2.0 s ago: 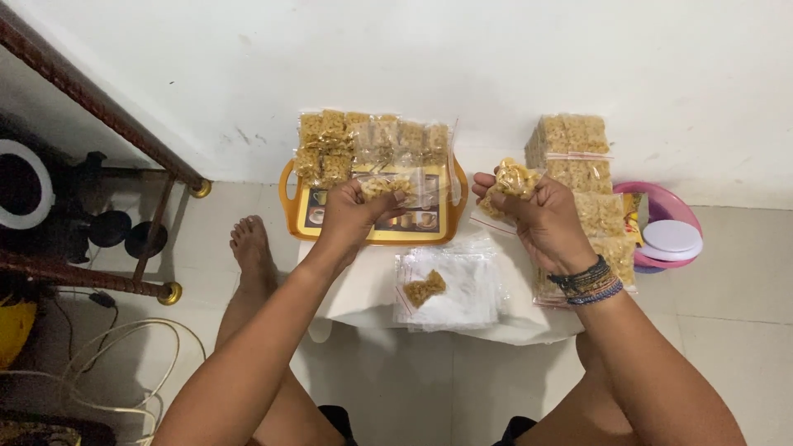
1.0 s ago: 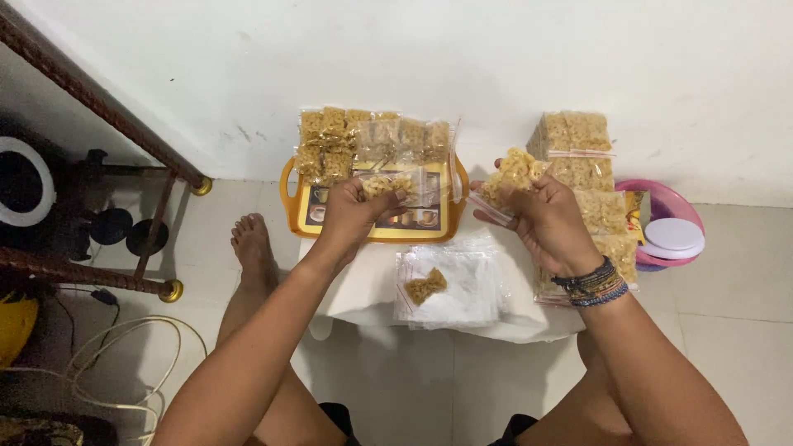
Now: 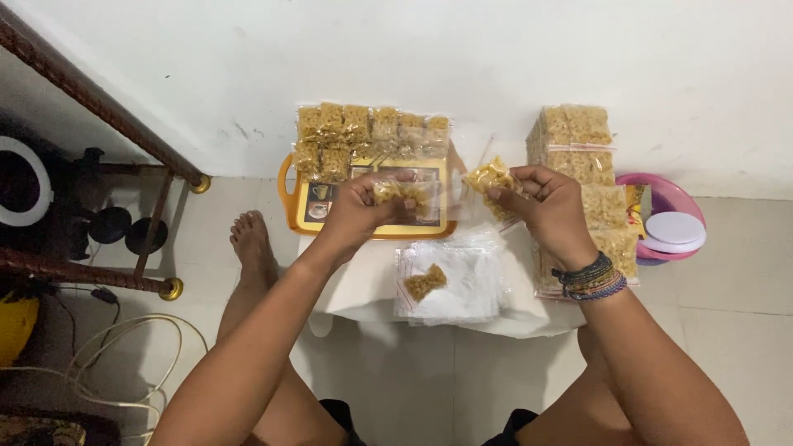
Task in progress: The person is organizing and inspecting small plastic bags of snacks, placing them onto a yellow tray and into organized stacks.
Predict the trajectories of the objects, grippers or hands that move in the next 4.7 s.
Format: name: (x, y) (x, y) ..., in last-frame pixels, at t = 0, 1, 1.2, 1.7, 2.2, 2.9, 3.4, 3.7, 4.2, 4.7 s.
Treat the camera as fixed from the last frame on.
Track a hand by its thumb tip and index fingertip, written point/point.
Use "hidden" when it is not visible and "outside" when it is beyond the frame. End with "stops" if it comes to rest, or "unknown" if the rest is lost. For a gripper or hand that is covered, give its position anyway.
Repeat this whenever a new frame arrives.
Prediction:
clear zip bag holding snack packets: (428, 186) (440, 202) (441, 202) (440, 201) (441, 209) (438, 206) stops
small golden snack packet: (494, 188) (455, 209) (452, 210) (441, 204) (432, 201) (428, 199) (428, 200) (428, 201) (428, 202) (422, 198)
left hand: (411, 205)/(408, 179) (425, 224)/(423, 208) (425, 221)/(425, 209) (425, 211)/(420, 205) (428, 211)/(427, 218) (424, 200)/(430, 207) (417, 188)/(426, 206) (414, 190)/(416, 207) (416, 185)/(418, 200) (426, 207)/(424, 206)
right hand: (496, 196)/(507, 178) (494, 211)/(467, 185) (499, 216)/(462, 180) (482, 225)/(463, 198) (484, 234)/(462, 201) (479, 233)/(461, 197) stops

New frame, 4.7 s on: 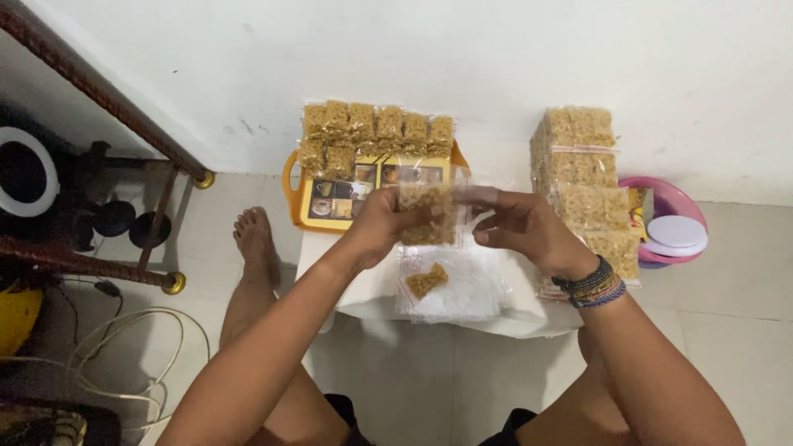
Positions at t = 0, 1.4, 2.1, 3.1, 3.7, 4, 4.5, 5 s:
clear zip bag holding snack packets: (439, 208) (323, 125) (351, 137) (394, 162) (403, 175) (407, 179) (406, 183) (408, 186)
small golden snack packet: (428, 198) (301, 124) (341, 137) (379, 160) (390, 169) (390, 174) (389, 179) (392, 182)
small golden snack packet: (339, 160) hidden (470, 191) (498, 196) (491, 203) (489, 217) (481, 218) (486, 212)
left hand: (432, 208)/(430, 206) (315, 137)/(311, 136) (349, 153)/(342, 147) (382, 178)/(376, 170) (390, 189)/(384, 177) (393, 192)/(388, 180) (397, 195)/(393, 181) (405, 197)/(400, 182)
right hand: (480, 238)/(466, 197) (356, 177)/(364, 168) (482, 185)/(491, 173) (493, 195)/(502, 182) (499, 200)/(499, 181) (503, 201)/(500, 190) (502, 199)/(486, 188) (494, 218)/(490, 192)

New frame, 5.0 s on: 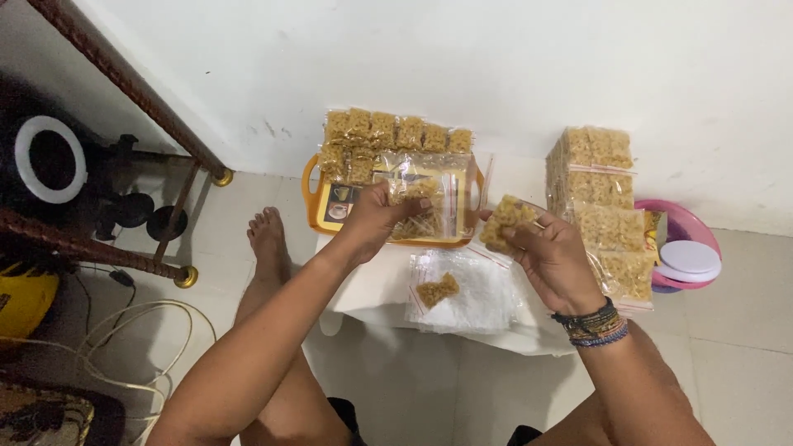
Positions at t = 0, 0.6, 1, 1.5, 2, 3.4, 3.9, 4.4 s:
clear zip bag holding snack packets: (430, 196) (439, 200) (440, 205) (444, 207) (447, 211) (453, 225) stops
small golden snack packet: (414, 191) (422, 194) (426, 200) (429, 204) (432, 206) hidden hidden hidden
small golden snack packet: (508, 227) (518, 228) (512, 213) (506, 218) (511, 218) (479, 223) (473, 215) (470, 215)
left hand: (426, 207)/(422, 192) (429, 210)/(424, 197) (434, 215)/(432, 200) (433, 220)/(431, 208) (437, 222)/(435, 209) (437, 214)/(436, 219) (444, 225)/(443, 215) (446, 231)/(446, 217)
right hand: (514, 232)/(510, 207) (515, 223)/(510, 207) (516, 228)/(526, 205) (510, 228)/(521, 217) (512, 224)/(519, 211) (501, 233)/(495, 204) (507, 226)/(502, 212) (502, 231)/(492, 211)

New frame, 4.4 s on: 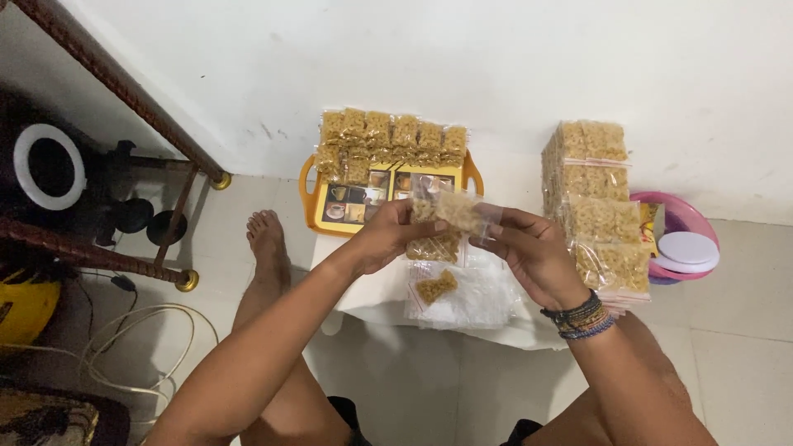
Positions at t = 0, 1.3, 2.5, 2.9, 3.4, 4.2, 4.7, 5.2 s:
left hand: (440, 230)/(440, 216) (441, 231)/(440, 216) (451, 230)/(449, 219) (450, 232)/(450, 224) (446, 234)/(447, 230) (447, 229)/(445, 237) (444, 230)/(450, 226) (450, 226)/(452, 216)
right hand: (495, 229)/(485, 209) (485, 241)/(477, 217) (487, 238)/(480, 212) (488, 238)/(480, 213) (477, 249)/(471, 220) (480, 250)/(467, 219) (481, 246)/(463, 213) (473, 251)/(459, 215)

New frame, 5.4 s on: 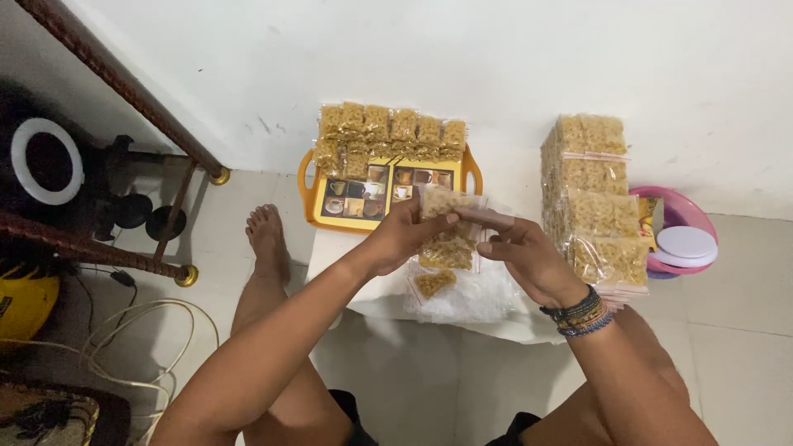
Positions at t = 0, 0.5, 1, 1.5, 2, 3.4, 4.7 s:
left hand: (450, 220)/(454, 209) (449, 217)/(453, 208) (448, 207)/(452, 207) (450, 196)/(445, 211) (467, 209)/(446, 215) (449, 210)/(450, 208) (463, 226)/(456, 211)
right hand: (473, 246)/(463, 208) (479, 242)/(473, 207) (479, 240)/(469, 209) (482, 240)/(477, 208) (483, 235)/(481, 208) (483, 224)/(487, 215) (482, 227)/(489, 214)

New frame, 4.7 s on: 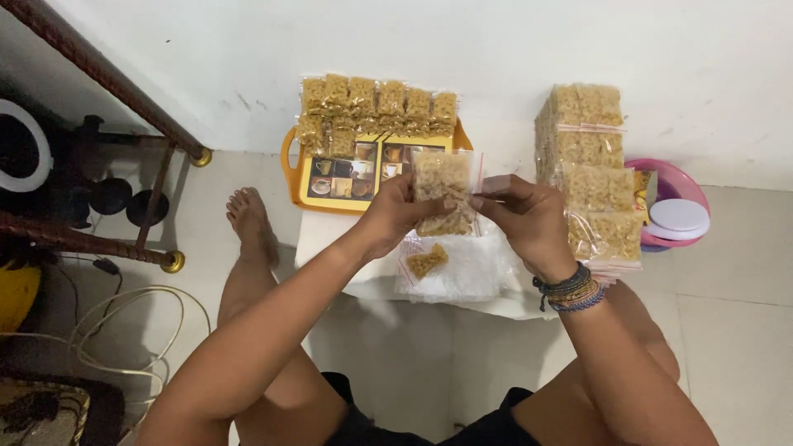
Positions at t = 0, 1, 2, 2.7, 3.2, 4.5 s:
left hand: (451, 203)/(444, 188) (461, 188)/(425, 199) (463, 207)/(432, 212) (449, 202)/(449, 186) (452, 202)/(450, 183) (453, 190)/(442, 180)

